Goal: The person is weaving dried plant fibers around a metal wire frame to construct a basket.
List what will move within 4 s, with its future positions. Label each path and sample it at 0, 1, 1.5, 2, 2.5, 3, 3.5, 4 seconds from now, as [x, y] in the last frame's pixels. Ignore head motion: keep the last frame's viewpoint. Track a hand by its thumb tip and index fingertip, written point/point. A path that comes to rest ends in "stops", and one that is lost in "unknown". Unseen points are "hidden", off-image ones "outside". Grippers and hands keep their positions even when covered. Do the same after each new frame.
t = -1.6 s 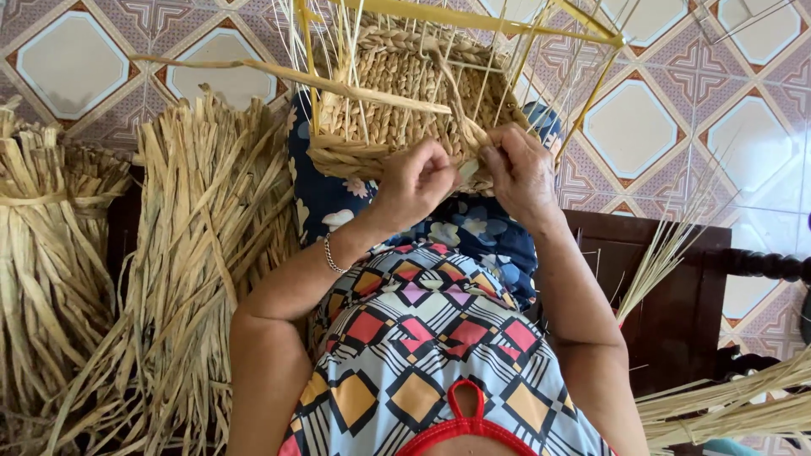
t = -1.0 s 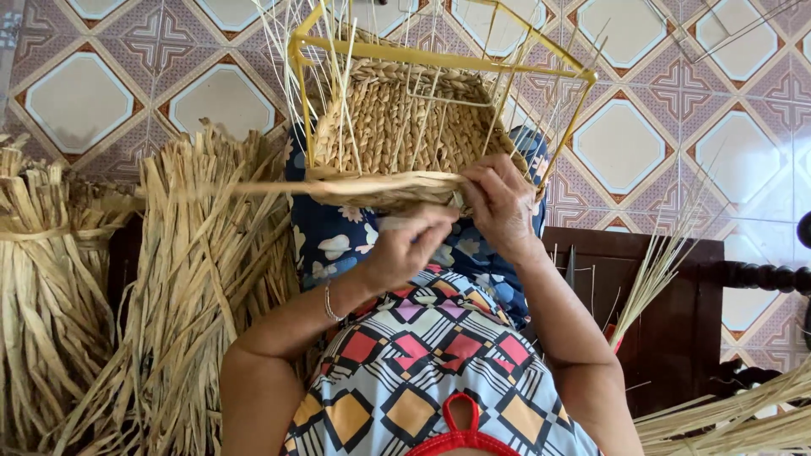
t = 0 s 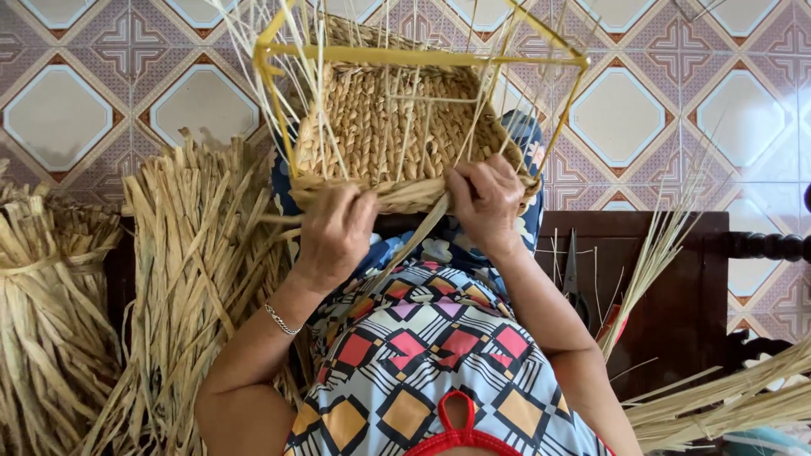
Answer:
woven basket with yellow wire frame: [412, 124] [389, 120] [391, 119] [392, 119] [392, 121] [395, 116] [396, 120] [397, 112]
left hand: [382, 213]/[374, 205] [411, 153]/[409, 142] [415, 146]/[415, 121] [407, 157]/[402, 149] [345, 170]/[349, 162] [368, 206]/[335, 186] [371, 166]/[376, 160] [418, 145]/[408, 150]
right hand: [450, 170]/[456, 173] [442, 166]/[442, 159] [445, 144]/[450, 130] [429, 158]/[428, 143] [414, 153]/[419, 136] [404, 159]/[402, 147] [410, 174]/[410, 164] [426, 170]/[428, 164]

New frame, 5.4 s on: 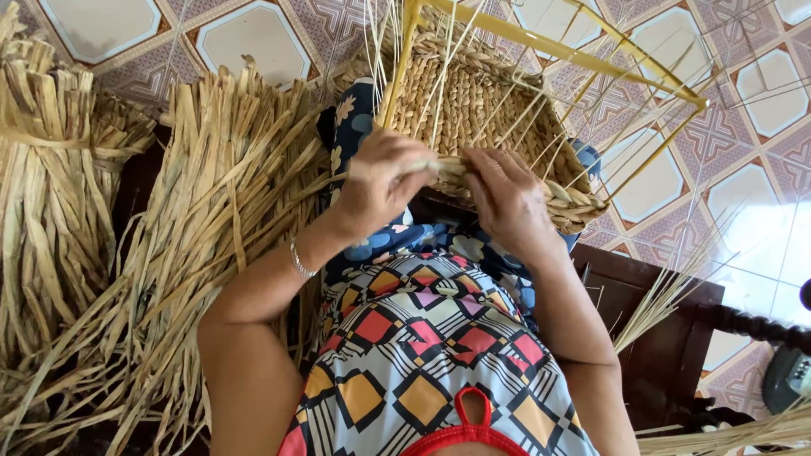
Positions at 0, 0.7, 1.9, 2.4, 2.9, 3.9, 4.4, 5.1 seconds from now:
woven basket with yellow wire frame: [488, 114] [488, 112] [463, 122] [461, 120] [468, 120] [457, 124] [455, 126] [500, 121]
long dried fiber strand: hidden hidden hidden hidden [229, 181] [145, 212] [126, 218] [281, 142]
left hand: [441, 179]/[437, 157] [450, 182]/[448, 182] [351, 114]/[345, 122] [256, 127]/[261, 129] [278, 119]/[283, 109] [232, 104]/[244, 106] [236, 142]/[233, 152] [469, 172]/[464, 162]
right hand: [467, 173]/[466, 148] [471, 156]/[470, 152] [492, 150]/[489, 150] [483, 153]/[481, 154] [476, 157]/[478, 157] [472, 159]/[469, 160] [470, 159]/[469, 163] [483, 181]/[488, 179]

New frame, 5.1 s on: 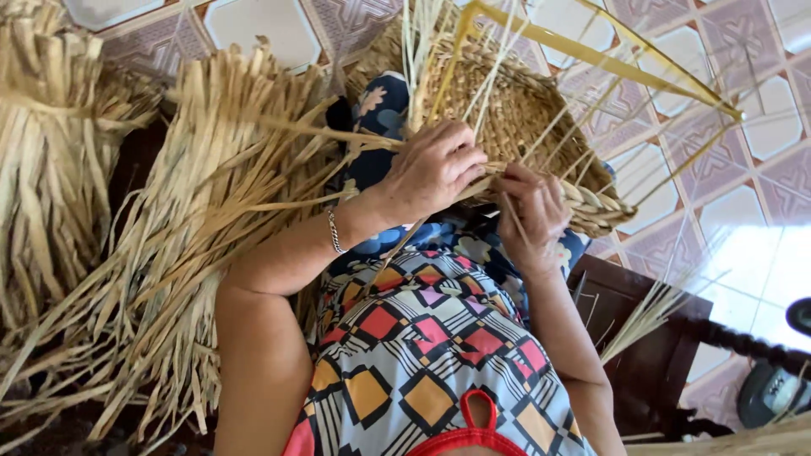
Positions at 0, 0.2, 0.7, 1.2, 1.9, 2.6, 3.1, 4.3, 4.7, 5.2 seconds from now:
long dried fiber strand: [298, 128] [313, 107] [287, 151] [242, 167] [304, 179] [296, 199] [285, 212] [346, 144] [344, 96] [284, 120]
left hand: [486, 173]/[482, 162] [494, 177]/[484, 169] [464, 205]/[466, 178] [431, 140]/[427, 132] [467, 139]/[465, 136] [429, 161]/[429, 149] [409, 183]/[412, 164] [476, 134]/[471, 123] [409, 161]/[431, 175] [397, 142]/[395, 132]
right hand: [498, 183]/[505, 182] [495, 188]/[504, 185] [499, 155]/[523, 129] [476, 173]/[481, 152] [491, 158]/[494, 151] [478, 147]/[487, 155] [462, 143]/[461, 132] [475, 147]/[475, 147] [462, 143]/[461, 139] [454, 128]/[486, 100]

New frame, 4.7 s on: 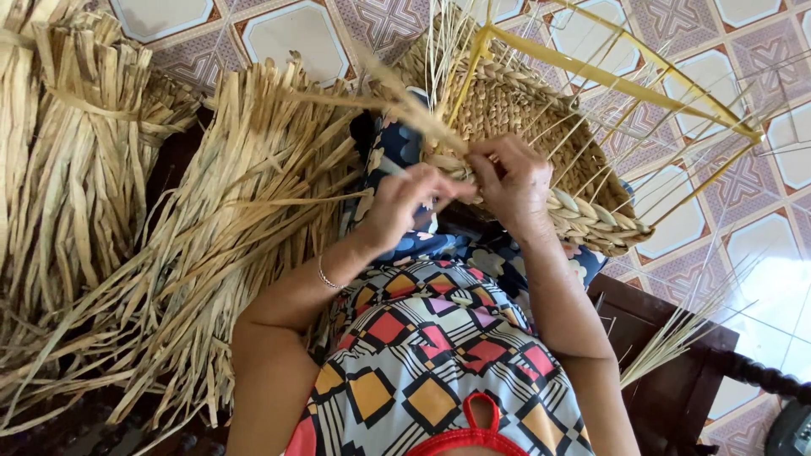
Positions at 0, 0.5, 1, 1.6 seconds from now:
long dried fiber strand: [367, 104] [309, 124] [320, 123] [460, 96]
left hand: [426, 168]/[447, 183] [415, 150]/[414, 141] [418, 168]/[418, 160] [438, 148]/[441, 132]
right hand: [479, 154]/[478, 150] [471, 139]/[504, 114] [455, 159]/[451, 137] [470, 141]/[481, 121]

